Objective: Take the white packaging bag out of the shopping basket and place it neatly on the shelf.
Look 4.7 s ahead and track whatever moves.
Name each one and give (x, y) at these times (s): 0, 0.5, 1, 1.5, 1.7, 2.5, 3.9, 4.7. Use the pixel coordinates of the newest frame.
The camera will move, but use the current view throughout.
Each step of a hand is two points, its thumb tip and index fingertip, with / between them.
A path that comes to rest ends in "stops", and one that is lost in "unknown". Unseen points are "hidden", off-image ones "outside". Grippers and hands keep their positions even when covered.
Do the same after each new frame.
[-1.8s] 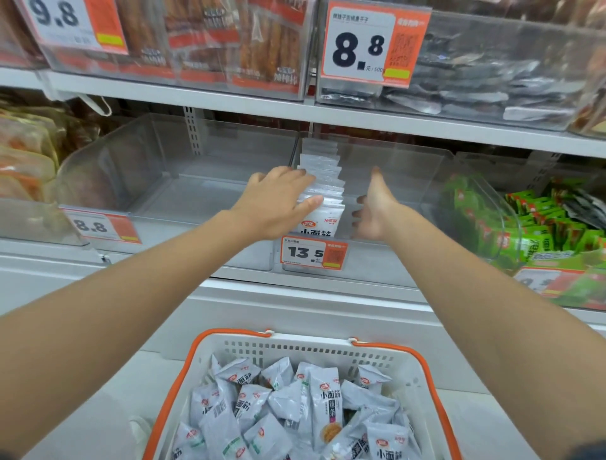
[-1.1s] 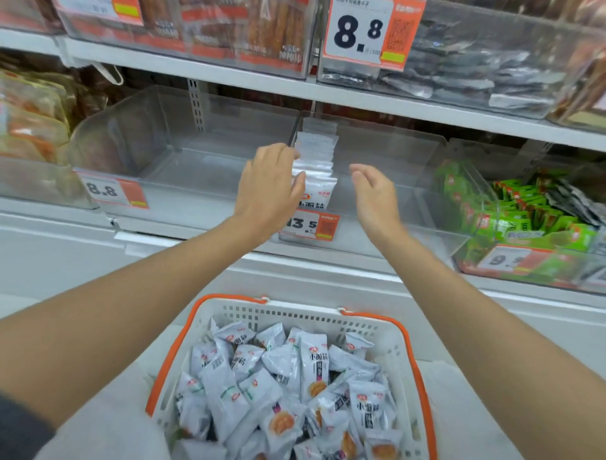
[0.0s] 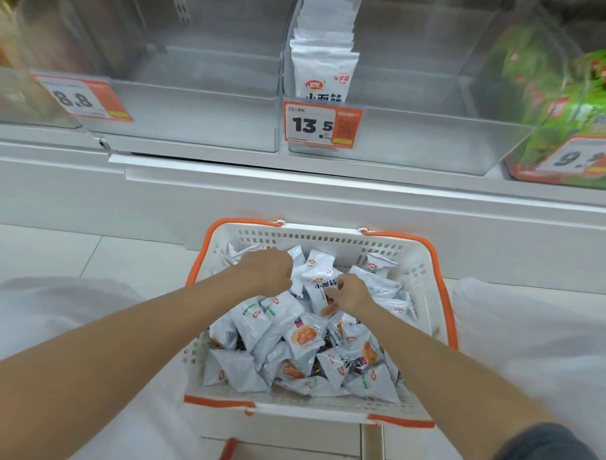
white snack packet: (322, 289) (336, 230) (344, 225) (350, 152) outside (331, 50) (325, 75) (318, 82)
left hand: (285, 279)/(281, 282) (341, 272)/(338, 266) (343, 272)/(344, 264) (311, 219)/(310, 175) (317, 72)/(304, 5) (324, 81)/(323, 65) (307, 31)/(311, 8) (326, 20)/(323, 9)
right hand: (328, 290)/(341, 295) (337, 216)/(336, 215) (370, 164)/(385, 203) (352, 160)/(346, 140) (369, 17)/outside (321, 84)/(319, 68) (342, 37)/(314, 65) (378, 18)/(347, 51)

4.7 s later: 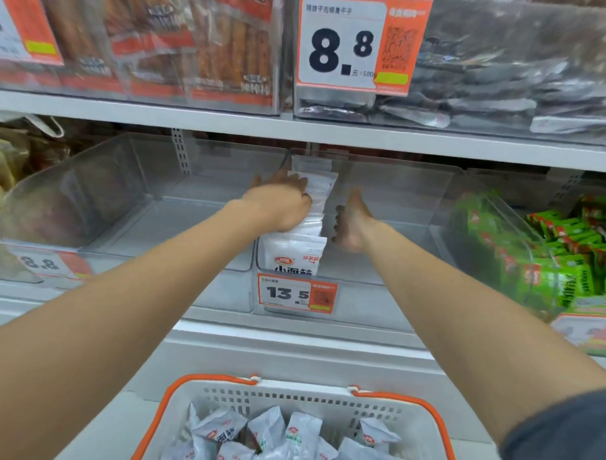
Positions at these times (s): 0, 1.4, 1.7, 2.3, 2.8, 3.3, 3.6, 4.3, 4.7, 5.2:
white snack packet: outside outside outside (316, 441) (320, 403) (413, 237) (378, 214) (344, 195) stops
left hand: (303, 194)/(302, 182) (286, 433)/(285, 442) (280, 446)/(284, 451) outside (321, 446)/(308, 429) (321, 240)/(316, 237) (319, 168)/(327, 165) (331, 168)/(336, 164) (333, 170)/(333, 166) (330, 168)/(323, 184)
right hand: (350, 187)/(326, 207) outside outside (337, 364)/(363, 413) (361, 345)/(363, 374) (421, 249)/(416, 241) (387, 215)/(384, 214) (354, 203)/(351, 199) (339, 211)/(351, 195) (344, 214)/(365, 207)

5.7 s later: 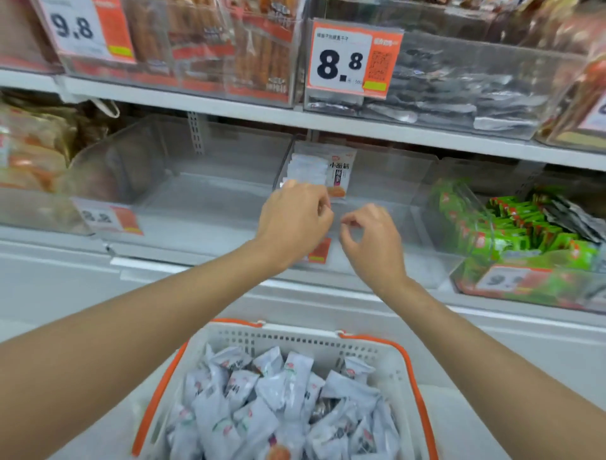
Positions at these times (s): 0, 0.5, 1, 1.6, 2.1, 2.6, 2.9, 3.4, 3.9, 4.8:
white snack packet: (333, 420) (333, 420) (330, 430) (310, 337) (304, 338) (315, 343) (303, 312) (311, 291) (357, 188) (338, 178)
left hand: (323, 203)/(328, 212) (266, 355)/(263, 370) (281, 369)/(280, 379) (319, 365)/(312, 363) (300, 376)/(295, 368) (314, 381)/(309, 373) (308, 354)/(301, 345) (316, 269)/(316, 264) (356, 178)/(343, 179) (332, 157)/(329, 154)
right hand: (346, 229)/(343, 227) (342, 392)/(338, 389) (359, 415)/(352, 408) (332, 301)/(341, 336) (333, 298)/(350, 327) (330, 286)/(343, 307) (362, 266)/(341, 291) (322, 292)/(322, 281) (361, 205)/(363, 188) (332, 195)/(339, 188)

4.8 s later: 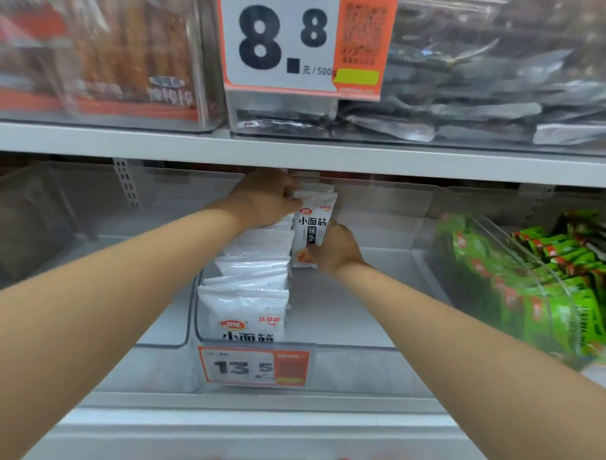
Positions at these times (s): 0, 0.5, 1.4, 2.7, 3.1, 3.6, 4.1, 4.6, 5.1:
white snack packet: (312, 229) (313, 227) (312, 222) (314, 210) stops
white snack packet: outside outside outside outside outside outside outside outside (375, 267)
left hand: (301, 199)/(297, 195) (304, 196)/(302, 184) (295, 189)/(278, 211) outside outside outside outside outside (301, 238)/(294, 230)
right hand: (308, 248)/(316, 236) (294, 255)/(308, 238) (296, 251)/(332, 240) outside outside outside (298, 438)/outside outside (367, 276)/(373, 262)

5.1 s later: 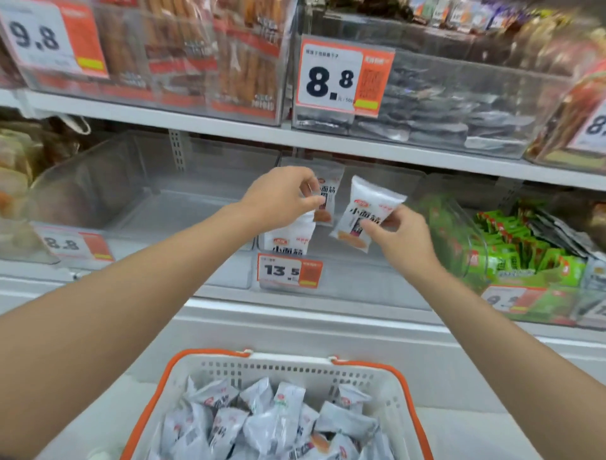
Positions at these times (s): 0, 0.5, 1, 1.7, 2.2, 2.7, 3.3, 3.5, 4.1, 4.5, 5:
white snack packet: (366, 214) (327, 202) stops
white snack packet: (311, 446) (311, 446) (311, 446) (311, 446) (311, 446) (311, 446) (311, 446) (311, 446) (297, 422) (306, 371) (315, 394)
left hand: (325, 195)/(319, 191) (315, 174)/(324, 168) (317, 175)/(327, 168) (319, 177)/(325, 168) (321, 178)/(325, 169) (325, 182)/(322, 183) (300, 344)/(300, 349) (264, 400)/(263, 408) (258, 410)/(252, 402) (306, 407)/(297, 358) (316, 430)/(316, 424)
right hand: (362, 224)/(367, 216) (328, 205)/(332, 198) (319, 206)/(334, 196) (329, 204)/(331, 203) (319, 206)/(327, 196) (327, 217)/(347, 218) (315, 351)/(306, 349) (326, 431)/(325, 439) (309, 413)/(315, 436) (332, 346)/(332, 339) (326, 307)/(348, 350)

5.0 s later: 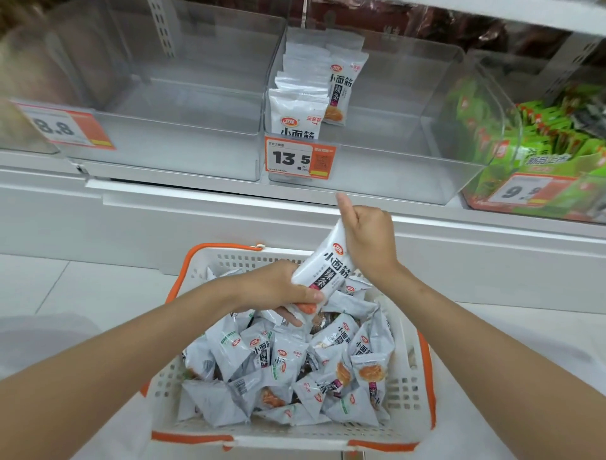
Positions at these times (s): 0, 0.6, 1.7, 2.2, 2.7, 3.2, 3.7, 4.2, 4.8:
white snack packet: (325, 271) (311, 218) (343, 98) stops
left hand: (325, 299)/(325, 296) (318, 245)/(322, 233) (327, 43)/(338, 46) (340, 52)/(340, 59) (338, 52)/(338, 50) (333, 40)/(327, 55) (337, 116)/(336, 125) (258, 263)/(263, 262) (254, 270)/(260, 266)
right hand: (338, 195)/(358, 234) (327, 208)/(325, 218) (346, 106)/(345, 101) (337, 104)/(334, 99) (338, 109)/(334, 107) (349, 116)/(365, 109) (359, 144)/(354, 141) (317, 307)/(302, 287) (294, 315)/(271, 299)

